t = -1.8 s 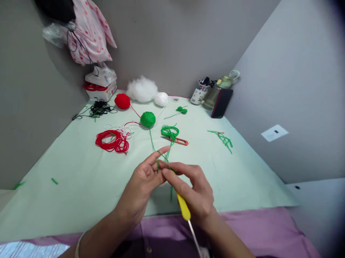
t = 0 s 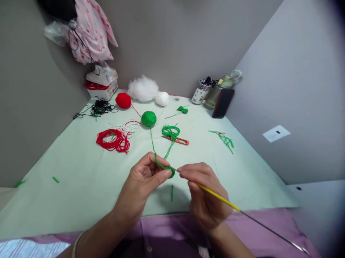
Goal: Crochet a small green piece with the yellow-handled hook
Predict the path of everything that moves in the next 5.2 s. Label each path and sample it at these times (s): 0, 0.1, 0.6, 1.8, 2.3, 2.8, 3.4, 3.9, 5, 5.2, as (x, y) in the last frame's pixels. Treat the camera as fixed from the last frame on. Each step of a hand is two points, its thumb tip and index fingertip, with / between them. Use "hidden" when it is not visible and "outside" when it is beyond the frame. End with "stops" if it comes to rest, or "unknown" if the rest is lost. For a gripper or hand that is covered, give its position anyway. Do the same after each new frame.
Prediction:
yellow-handled crochet hook: (216, 195) (217, 196) (215, 185) (214, 183) (216, 175) (217, 187) (197, 213) (210, 175) (208, 189) (204, 182)
left hand: (173, 168)/(166, 168) (175, 169)/(167, 168) (174, 167)/(169, 163) (175, 168)/(173, 152) (172, 173)/(172, 157) (170, 173)/(173, 160) (178, 170)/(176, 151) (177, 170)/(176, 152) (174, 163)/(174, 152) (174, 163)/(169, 146)
right hand: (191, 180)/(178, 176) (192, 181)/(179, 177) (189, 175)/(179, 172) (190, 171)/(184, 172) (193, 174)/(186, 174) (187, 180)/(180, 179) (179, 183)/(169, 178) (187, 170)/(179, 170) (182, 173)/(176, 168) (181, 171)/(175, 166)

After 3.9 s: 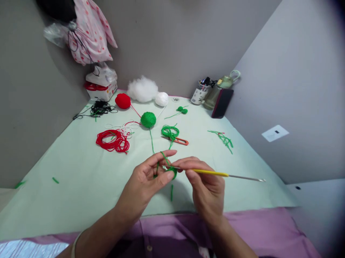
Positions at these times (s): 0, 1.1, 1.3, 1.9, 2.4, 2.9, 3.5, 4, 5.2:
yellow-handled crochet hook: (209, 173) (208, 187) (203, 180) (205, 160) (212, 165) (205, 201) (214, 166) (201, 183) (205, 157)
left hand: (177, 169)/(176, 151) (174, 162)/(174, 152) (174, 162)/(169, 145) (172, 169)/(173, 154) (169, 172)/(173, 157) (167, 171)/(174, 157) (172, 167)/(172, 150) (176, 166)/(175, 151) (175, 171)/(176, 156)
right hand: (186, 169)/(179, 169) (182, 172)/(176, 166) (181, 169)/(175, 165) (191, 160)/(185, 162) (194, 164)/(185, 166) (182, 179)/(170, 175) (194, 163)/(187, 165) (178, 172)/(171, 165) (194, 157)/(187, 162)

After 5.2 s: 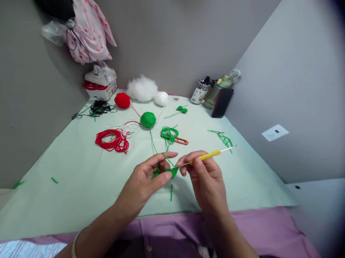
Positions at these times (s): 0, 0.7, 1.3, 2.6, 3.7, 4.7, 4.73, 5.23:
yellow-handled crochet hook: (205, 157) (191, 215) (205, 187) (114, 82) (252, 107) (249, 106) stops
small green crochet piece: (172, 172) (169, 171) (169, 168) (85, 109) (230, 116) (266, 111) (280, 107) (237, 127)
loose bundle of green yarn: (169, 134) (169, 134) (169, 134) (169, 134) (171, 131) (196, 139) (188, 138) (162, 138)
orange thread snips: (178, 140) (178, 140) (178, 140) (192, 139) (246, 127) stops
left hand: (175, 171)/(176, 155) (175, 170)/(172, 150) (176, 166)/(172, 150) (85, 101)/(81, 98) (163, 99)/(160, 105) (219, 129)/(209, 138) (215, 127)/(204, 138) (184, 117)/(178, 129)
right hand: (194, 157)/(187, 162) (178, 180)/(167, 176) (179, 174)/(172, 168) (203, 139)/(200, 141) (239, 104)/(229, 111) (278, 99)/(274, 101) (289, 97)/(286, 98) (229, 112)/(222, 112)

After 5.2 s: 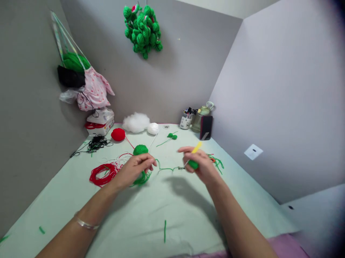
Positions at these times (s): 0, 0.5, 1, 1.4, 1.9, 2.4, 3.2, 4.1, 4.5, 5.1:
yellow-handled crochet hook: (196, 149) (228, 143) (172, 156) (193, 147) (162, 165) (167, 159) (187, 151) (184, 151) (192, 148) (194, 148)
small green crochet piece: (192, 164) (224, 150) (176, 175) (195, 166) (166, 185) (174, 178) (196, 167) (191, 168) (198, 164) (203, 164)
loose bundle of green yarn: (142, 176) (117, 169) (132, 182) (104, 165) (147, 181) (150, 174) (179, 164) (163, 159) (168, 157) (188, 163)
left hand: (156, 160)/(154, 168) (129, 151)/(130, 148) (146, 166)/(140, 173) (110, 142)/(110, 139) (155, 170)/(151, 178) (150, 165)/(148, 173) (125, 150)/(121, 149) (120, 145)/(121, 153) (91, 142)/(91, 146) unknown
right hand: (186, 154)/(183, 153) (216, 137)/(220, 143) (164, 164)/(167, 167) (186, 153)/(188, 156) (152, 175)/(155, 179) (160, 167)/(164, 171) (184, 155)/(187, 159) (179, 157)/(183, 162) (188, 154)/(192, 157) (191, 151)/(194, 155)

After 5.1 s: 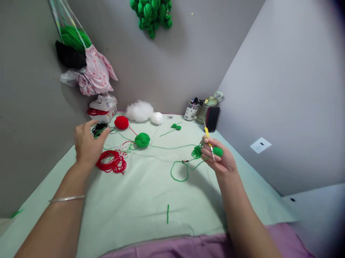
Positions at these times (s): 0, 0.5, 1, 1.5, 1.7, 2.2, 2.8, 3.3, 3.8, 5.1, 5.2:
yellow-handled crochet hook: (208, 135) (184, 147) (213, 133) (172, 152) (175, 149) (180, 145) (177, 147) (184, 143) (179, 146) (202, 137) (201, 136)
small green crochet piece: (217, 152) (196, 163) (213, 149) (181, 171) (182, 168) (189, 163) (183, 166) (188, 158) (181, 165) (202, 150) (200, 151)
loose bundle of green yarn: (197, 152) (174, 169) (127, 142) (160, 164) (161, 160) (173, 160) (162, 158) (168, 162) (164, 160) (89, 140) (92, 137)
right hand: (205, 139)/(207, 143) (181, 152)/(181, 157) (203, 137)/(201, 136) (166, 160)/(167, 163) (169, 157)/(171, 162) (177, 152)/(178, 159) (171, 155)/(172, 158) (178, 146)/(184, 153) (170, 153)/(169, 154) (194, 138)/(194, 137) (192, 139)/(192, 136)

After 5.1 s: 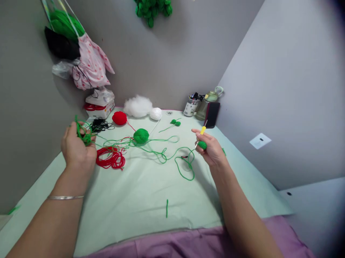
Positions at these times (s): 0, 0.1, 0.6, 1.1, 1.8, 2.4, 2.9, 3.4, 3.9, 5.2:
yellow-handled crochet hook: (202, 132) (201, 131) (192, 150) (199, 165) (201, 164) (207, 182) (201, 182) (195, 183) (203, 185) (209, 177)
small green crochet piece: (202, 145) (200, 146) (197, 174) (201, 192) (189, 192) (179, 184) (173, 187) (170, 186) (169, 185) (164, 178)
loose bundle of green yarn: (85, 135) (88, 132) (149, 161) stops
left hand: (82, 117)/(88, 122) (91, 116)/(91, 121) (189, 186)/(187, 176) (137, 147)/(133, 154) (83, 144)/(128, 178) (176, 185)/(176, 168) (178, 187)/(173, 162) (177, 189)/(172, 163) (176, 187)/(170, 159) (169, 174)/(166, 158)
right hand: (195, 133)/(194, 132) (193, 134)/(192, 131) (188, 156)/(188, 162) (196, 173)/(197, 178) (193, 166)/(188, 178) (188, 175)/(181, 176) (182, 181)/(177, 180) (178, 182)/(173, 180) (181, 179)/(176, 179) (189, 175)/(181, 179)

